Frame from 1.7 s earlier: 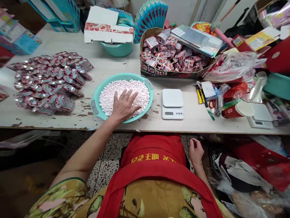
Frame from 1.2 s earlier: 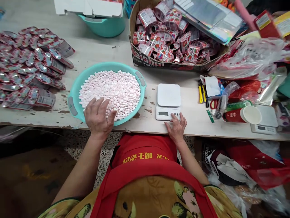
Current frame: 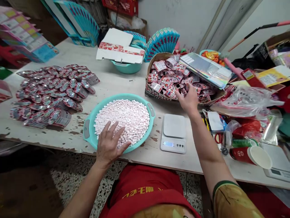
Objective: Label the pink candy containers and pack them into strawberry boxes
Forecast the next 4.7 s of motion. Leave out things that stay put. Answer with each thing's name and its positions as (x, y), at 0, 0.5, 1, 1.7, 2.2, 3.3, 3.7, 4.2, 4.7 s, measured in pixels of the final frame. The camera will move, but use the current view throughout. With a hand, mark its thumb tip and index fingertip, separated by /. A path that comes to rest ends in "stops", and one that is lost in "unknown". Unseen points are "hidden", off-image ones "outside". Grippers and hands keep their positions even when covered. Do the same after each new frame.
pink strawberry candy container: (183, 91) (185, 89) (177, 125) (176, 125) (176, 125) (176, 125) (176, 125) (163, 125) (134, 116)
left hand: (128, 140)/(126, 127) (127, 139)/(124, 129) (125, 140)/(123, 129) (127, 139)/(124, 128) (125, 139)/(124, 128) (135, 125)/(134, 120) (133, 114)/(130, 115) (109, 97)/(117, 105) (110, 86)/(120, 95)
right hand: (175, 96)/(184, 90) (178, 96)/(185, 89) (173, 130)/(178, 122) (184, 161)/(193, 156) (183, 159)/(191, 154) (187, 140)/(199, 135) (173, 126)/(179, 119) (160, 126)/(164, 118) (126, 123)/(129, 114)

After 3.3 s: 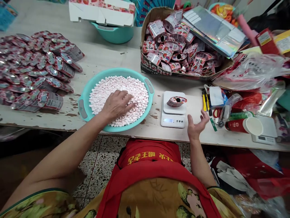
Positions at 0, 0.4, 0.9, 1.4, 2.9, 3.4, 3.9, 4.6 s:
pink strawberry candy container: (177, 101) (177, 101) (164, 101) (131, 90) (135, 86) (139, 85) (155, 88) (147, 90)
left hand: (134, 103)/(133, 98) (130, 91)/(127, 92) (99, 69)/(110, 80) (96, 49)/(111, 64) (118, 43)/(127, 62) (128, 38)/(135, 63) (136, 88)/(133, 88) (99, 59)/(107, 74)
right hand: (188, 116)/(201, 111) (174, 103)/(181, 95) (161, 101)/(166, 93) (123, 98)/(126, 89) (127, 92)/(129, 84) (129, 90)/(132, 84) (148, 92)/(154, 85) (138, 96)/(143, 87)

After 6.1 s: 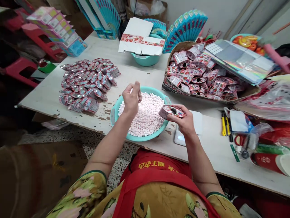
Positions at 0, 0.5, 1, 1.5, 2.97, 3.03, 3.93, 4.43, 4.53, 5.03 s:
pink strawberry candy container: (172, 112) (192, 117) stops
pink strawberry candy container: hidden hidden (198, 78) (197, 99) hidden hidden (162, 100) (154, 106) stops
left hand: (142, 81)/(144, 90) (155, 111)/(151, 109) (149, 103)/(148, 103) (134, 89)/(139, 96) (148, 72)/(152, 84) (147, 71)/(152, 83) (154, 107)/(153, 104) (136, 78)/(142, 90) (135, 76)/(143, 88) (142, 75)/(148, 88)
right hand: (166, 115)/(170, 106) (195, 112)/(200, 106) (197, 82)/(202, 79) (207, 94)/(203, 89) unknown

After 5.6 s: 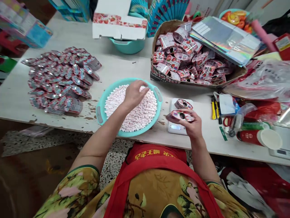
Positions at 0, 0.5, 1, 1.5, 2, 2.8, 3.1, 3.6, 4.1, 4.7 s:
pink strawberry candy container: (183, 105) (180, 92) (148, 92) (149, 94) (206, 117) (209, 127) stops
pink strawberry candy container: (180, 117) (195, 107) (192, 107) (189, 107) (189, 107) (189, 107) (193, 107) (173, 100) (181, 103) (186, 106)
left hand: (151, 90)/(149, 90) (179, 91)/(178, 88) (140, 77)/(146, 83) (136, 74)/(141, 81) (142, 91)/(140, 92) (187, 107)/(194, 99) (192, 111)/(196, 107) (162, 84)/(167, 88) (178, 85)/(177, 92) (181, 94)/(178, 95)
right hand: (177, 120)/(180, 111) (192, 109)/(198, 105) (171, 96)/(174, 89) (144, 102)/(149, 91) (194, 122)/(205, 112) (209, 129)/(220, 128) (209, 126)/(218, 124) (167, 107)/(182, 91) (175, 108)/(183, 105) (180, 110)/(188, 105)

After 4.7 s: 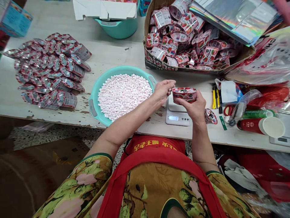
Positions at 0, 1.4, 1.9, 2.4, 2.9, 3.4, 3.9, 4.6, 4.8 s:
left hand: (178, 81)/(174, 82) (151, 76)/(150, 77) (181, 96)/(183, 96) (184, 97)/(186, 98) (189, 86)/(189, 85) (180, 88)/(178, 89) (180, 91)/(178, 93) (180, 95)/(180, 96) (183, 95)/(183, 95)
right hand: (177, 100)/(186, 93) (202, 118)/(204, 117) (200, 120)/(201, 119) (201, 119)/(201, 118) (202, 121)/(202, 119) (202, 122)/(203, 121) (201, 126)/(203, 125) (201, 131)/(202, 130) (202, 132)/(203, 131)

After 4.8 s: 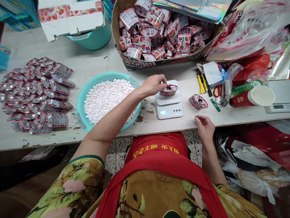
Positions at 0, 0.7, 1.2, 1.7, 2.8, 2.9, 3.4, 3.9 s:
pink strawberry candy container: (169, 90) (169, 90) (169, 90) (182, 102) (172, 111) (173, 110) (170, 100) (95, 73)
left hand: (165, 86)/(166, 86) (166, 83)/(166, 85) (170, 86)/(168, 86) (178, 103)/(173, 105) (162, 95)/(169, 104) (162, 95)/(169, 105) (164, 102)/(165, 101) (98, 74)/(92, 73)
right hand: (195, 118)/(197, 117) (201, 116)/(203, 116) (201, 110)/(214, 106) (175, 113)/(183, 102) (168, 116)/(174, 110) (169, 116)/(174, 109) (166, 110)/(175, 98) (196, 106)/(203, 103)

